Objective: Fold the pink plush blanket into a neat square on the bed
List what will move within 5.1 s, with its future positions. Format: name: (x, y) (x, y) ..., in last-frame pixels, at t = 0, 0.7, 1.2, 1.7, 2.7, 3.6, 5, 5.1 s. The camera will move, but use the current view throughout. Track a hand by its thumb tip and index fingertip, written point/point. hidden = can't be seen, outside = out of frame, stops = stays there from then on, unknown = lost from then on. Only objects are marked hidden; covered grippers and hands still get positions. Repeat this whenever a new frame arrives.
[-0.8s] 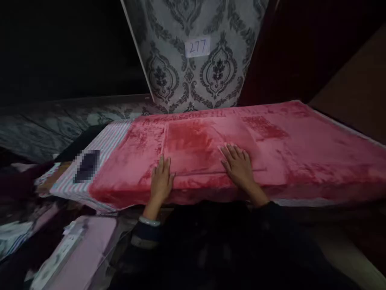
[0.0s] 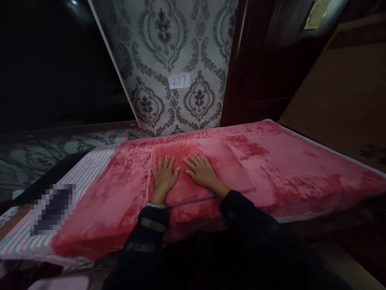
left hand: (177, 167)/(173, 157) (177, 167)/(173, 158) (176, 167)/(173, 158) (178, 160)/(175, 152) (163, 153)/(159, 150) (171, 179)/(169, 167) (173, 200)/(166, 181) (166, 202)/(159, 184)
right hand: (186, 169)/(185, 160) (210, 152)/(211, 142) (203, 146)/(204, 141) (211, 144)/(212, 140) (211, 144)/(213, 140) (203, 173)/(203, 162) (221, 181)/(219, 169) (234, 180)/(234, 169)

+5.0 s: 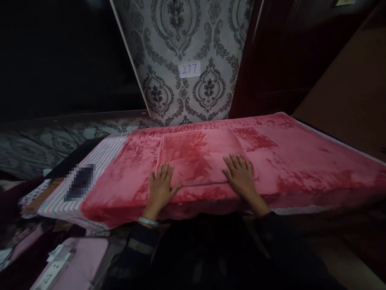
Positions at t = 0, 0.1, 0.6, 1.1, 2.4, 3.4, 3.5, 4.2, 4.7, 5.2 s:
left hand: (179, 183)/(173, 167) (172, 185)/(167, 169) (166, 186)/(161, 168) (159, 184)/(162, 166) (169, 137)/(165, 130) (189, 156)/(187, 146) (189, 156)/(187, 146) (201, 150)/(203, 142) (202, 151)/(203, 142) (180, 153)/(180, 144)
right hand: (225, 169)/(224, 158) (238, 169)/(238, 159) (247, 171)/(252, 158) (248, 176)/(247, 156) unknown

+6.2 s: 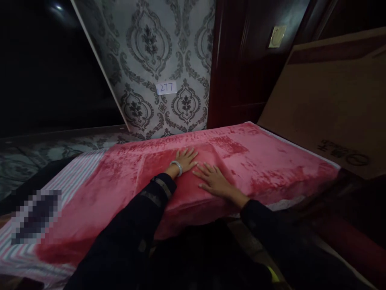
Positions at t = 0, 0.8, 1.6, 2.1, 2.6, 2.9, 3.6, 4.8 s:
left hand: (196, 162)/(197, 153) (211, 153)/(214, 149) (207, 154)/(209, 148) (193, 160)/(195, 153) (192, 159)/(194, 152) (176, 161)/(178, 153) (172, 164)/(174, 155) (151, 172)/(149, 163)
right hand: (197, 184)/(193, 171) (206, 176)/(204, 164) (224, 195)/(218, 179) (193, 194)/(186, 181) (208, 213)/(198, 196) (184, 189)/(178, 175) (184, 224)/(174, 205) (180, 233)/(171, 214)

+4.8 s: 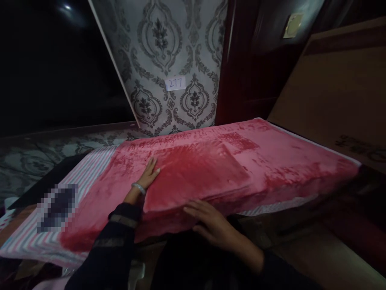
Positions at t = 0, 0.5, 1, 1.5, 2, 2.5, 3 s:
left hand: (162, 168)/(159, 159) (154, 180)/(146, 174) (156, 182)/(148, 174) (159, 174)/(149, 161) (157, 172)/(155, 170) (155, 169)/(144, 157) (180, 187)/(179, 181)
right hand: (195, 226)/(185, 208) (243, 170)/(241, 165) (238, 166)/(232, 163) (229, 161)/(227, 151) (234, 165)/(233, 159) (228, 150)/(225, 141) (253, 160)/(253, 161)

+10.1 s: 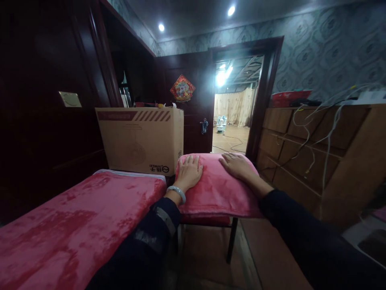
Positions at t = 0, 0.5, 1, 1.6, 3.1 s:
left hand: (201, 166)/(198, 157) (201, 165)/(198, 156) (213, 164)/(211, 156) (196, 176)/(192, 162) (184, 248)/(191, 222)
right hand: (221, 160)/(221, 157) (216, 152)/(215, 149) (213, 158)/(211, 156) (215, 158)/(213, 157) (219, 169)/(217, 157)

